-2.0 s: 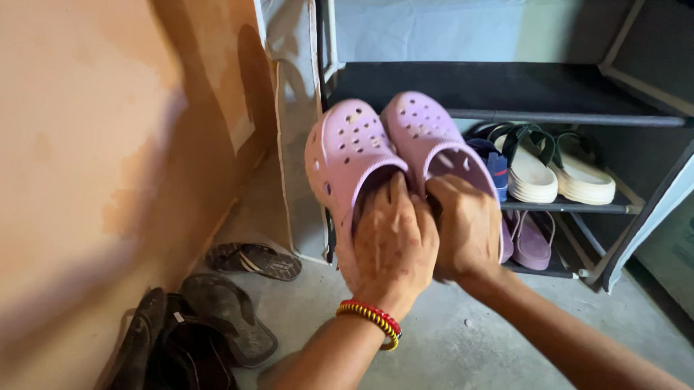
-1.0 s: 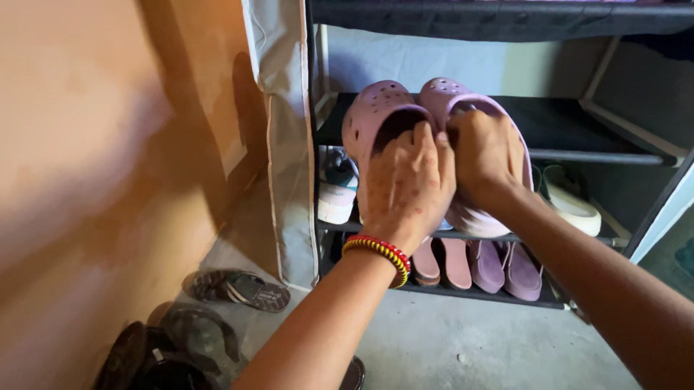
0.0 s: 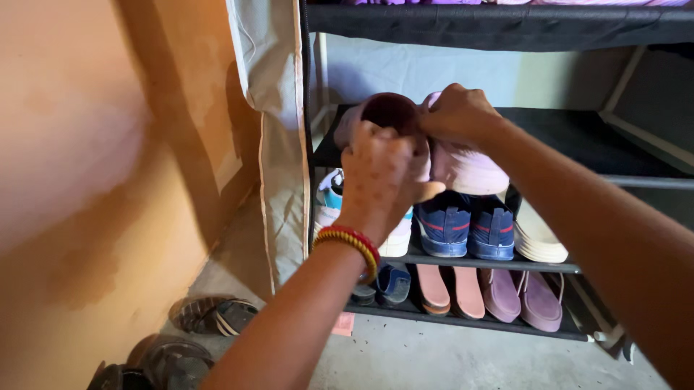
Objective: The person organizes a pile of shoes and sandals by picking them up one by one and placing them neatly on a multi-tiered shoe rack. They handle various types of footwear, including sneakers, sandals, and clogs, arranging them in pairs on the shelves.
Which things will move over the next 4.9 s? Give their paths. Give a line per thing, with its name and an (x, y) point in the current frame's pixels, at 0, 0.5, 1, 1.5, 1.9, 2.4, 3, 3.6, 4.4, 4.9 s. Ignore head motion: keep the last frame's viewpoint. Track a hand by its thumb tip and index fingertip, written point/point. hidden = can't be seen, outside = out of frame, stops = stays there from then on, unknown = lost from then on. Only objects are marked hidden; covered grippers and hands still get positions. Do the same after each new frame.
lilac clog: (382, 130) (379, 126) (375, 124) (373, 119) (367, 115) (363, 116) (351, 114) (348, 115) stops
lilac clog: (464, 146) (448, 131) (445, 128) (436, 121) (429, 116) (425, 116) (414, 114) (408, 116) (411, 122) (411, 122)
left hand: (436, 191)/(420, 157) (423, 177)/(400, 139) (414, 171)/(397, 140) (408, 160)/(395, 129) (399, 153)/(386, 115) (395, 149)/(338, 103) (383, 145)/(319, 96) (380, 147)/(315, 96) (371, 157)/(348, 103) (374, 210)/(354, 148)
right hand: (415, 109)/(434, 119) (428, 135)/(446, 127) (430, 167)/(443, 128) (429, 160)/(431, 119) (410, 156)/(422, 111) (404, 151)/(451, 105) (391, 150)/(429, 116) (381, 150)/(444, 98) (393, 170)/(421, 120) (378, 219)/(404, 164)

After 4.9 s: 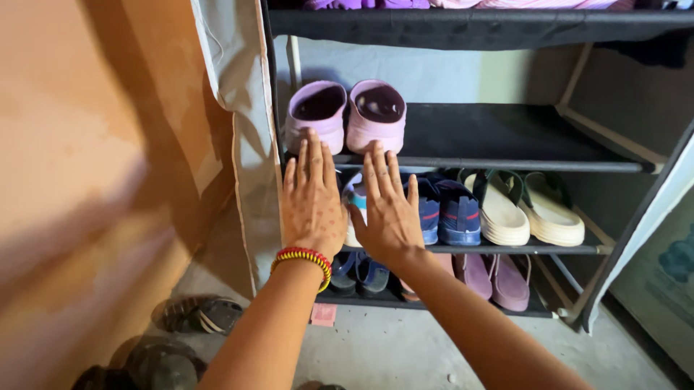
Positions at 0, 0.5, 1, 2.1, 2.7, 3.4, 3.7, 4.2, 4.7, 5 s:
left hand: (345, 198)/(322, 138) (339, 268)/(321, 220) (312, 309)/(289, 264) (250, 383)/(229, 342) outside/(170, 373) outside/(137, 388) outside outside outside/(124, 383) (144, 373)/(130, 366)
right hand: (349, 207)/(370, 153) (347, 263)/(362, 214) (347, 294)/(358, 253) (309, 366)/(314, 334) outside outside outside outside (276, 389)/(271, 378) (278, 389)/(262, 373)

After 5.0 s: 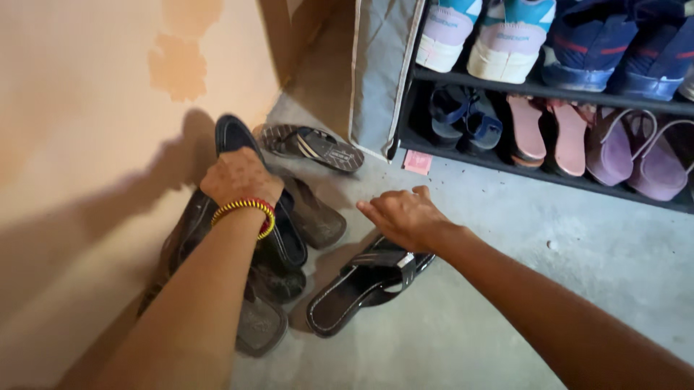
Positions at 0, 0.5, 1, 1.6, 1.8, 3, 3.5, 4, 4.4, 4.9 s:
black sandal with white stitching: (258, 193) (329, 164) (417, 210) (467, 256) (469, 257) (458, 255) (461, 256) (459, 256) (458, 259) (476, 251)
black sandal with white stitching: (369, 282) (369, 282) (369, 282) (394, 278) (388, 282) (403, 252) (403, 252) (406, 252) (405, 253) (424, 250)
left hand: (264, 178)/(251, 170) (315, 144)/(305, 137) (406, 195)/(390, 177) (394, 278)/(407, 250) (397, 274)/(402, 245) (432, 247)/(420, 236) (431, 237)/(416, 229) (435, 236)/(419, 232) (434, 238)/(419, 233) (449, 231)/(436, 225)
right hand: (381, 221)/(364, 205) (377, 177)/(382, 180) (423, 204)/(430, 196) (478, 244)/(485, 256) (480, 242)/(485, 254) (462, 244)/(485, 223) (424, 266)/(441, 245) (429, 246)/(434, 235) (432, 247)/(432, 243) (444, 239)/(452, 239)

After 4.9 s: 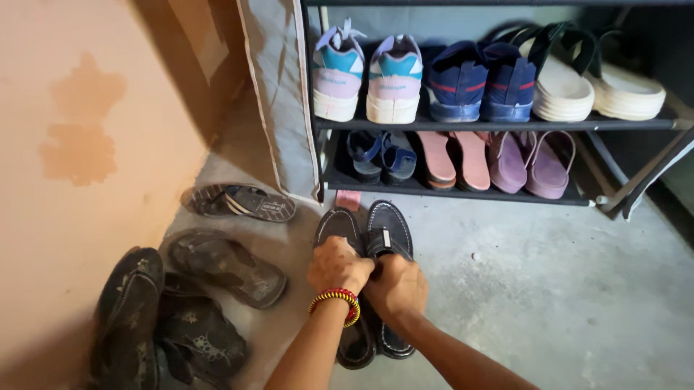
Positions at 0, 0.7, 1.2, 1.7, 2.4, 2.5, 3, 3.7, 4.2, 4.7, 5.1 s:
black sandal with white stitching: (391, 277) (446, 234) (501, 182) (583, 99) outside outside outside outside outside outside outside
black sandal with white stitching: (345, 287) (386, 249) (423, 196) (499, 68) outside outside outside outside outside outside outside
left hand: (368, 262)/(356, 259) (423, 207)/(388, 208) (473, 140)/(430, 150) (561, 25)/(520, 67) outside outside outside outside outside outside outside
right hand: (364, 271)/(373, 269) (411, 218)/(418, 224) (459, 150)/(473, 157) (543, 46)/(555, 67) outside outside outside outside outside outside outside

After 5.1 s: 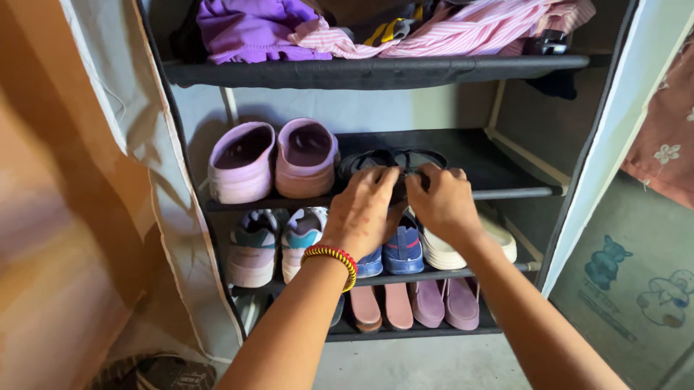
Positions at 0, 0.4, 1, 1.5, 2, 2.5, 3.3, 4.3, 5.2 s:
black sandal with white stitching: (421, 173) (421, 160) (413, 170) (408, 167) (408, 174) (408, 174) (408, 174) (408, 174) hidden
left hand: (402, 204)/(398, 170) (398, 202)/(399, 168) (388, 200)/(392, 172) (393, 193)/(383, 176) (390, 197)/(384, 160) (391, 200)/(381, 160) (339, 276)/(312, 229) (224, 368)/(188, 323) outside
right hand: (413, 181)/(418, 175) (418, 201)/(423, 165) (404, 195)/(415, 164) (399, 192)/(421, 153) (397, 201)/(413, 159) (394, 203)/(412, 165) (360, 272)/(382, 231) (267, 376)/(278, 324) outside/(202, 381)

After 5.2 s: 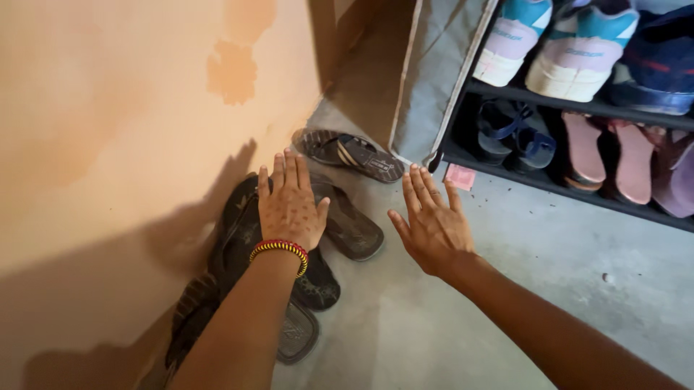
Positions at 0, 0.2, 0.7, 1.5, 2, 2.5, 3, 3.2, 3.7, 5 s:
grey-brown flip-flop: (342, 220) (342, 220) (342, 220) (333, 204) (363, 217) (421, 242) (446, 242) (448, 238) (439, 237) (434, 240)
left hand: (327, 197)/(297, 153) (321, 205)/(292, 160) (307, 211)/(298, 194) (314, 209)/(299, 203) (348, 198)/(332, 204) (393, 220)/(390, 216) (380, 170)/(350, 161) (379, 167)/(349, 155) (343, 194)/(333, 163) (279, 243)/(279, 238)
right hand: (393, 213)/(409, 174) (382, 215)/(396, 178) (375, 217)/(391, 185) (389, 223)/(404, 191) (389, 216)/(406, 189) (439, 219)/(436, 203) (457, 217)/(458, 211) (454, 217)/(456, 208) (440, 211)/(446, 205) (402, 221)/(408, 205)

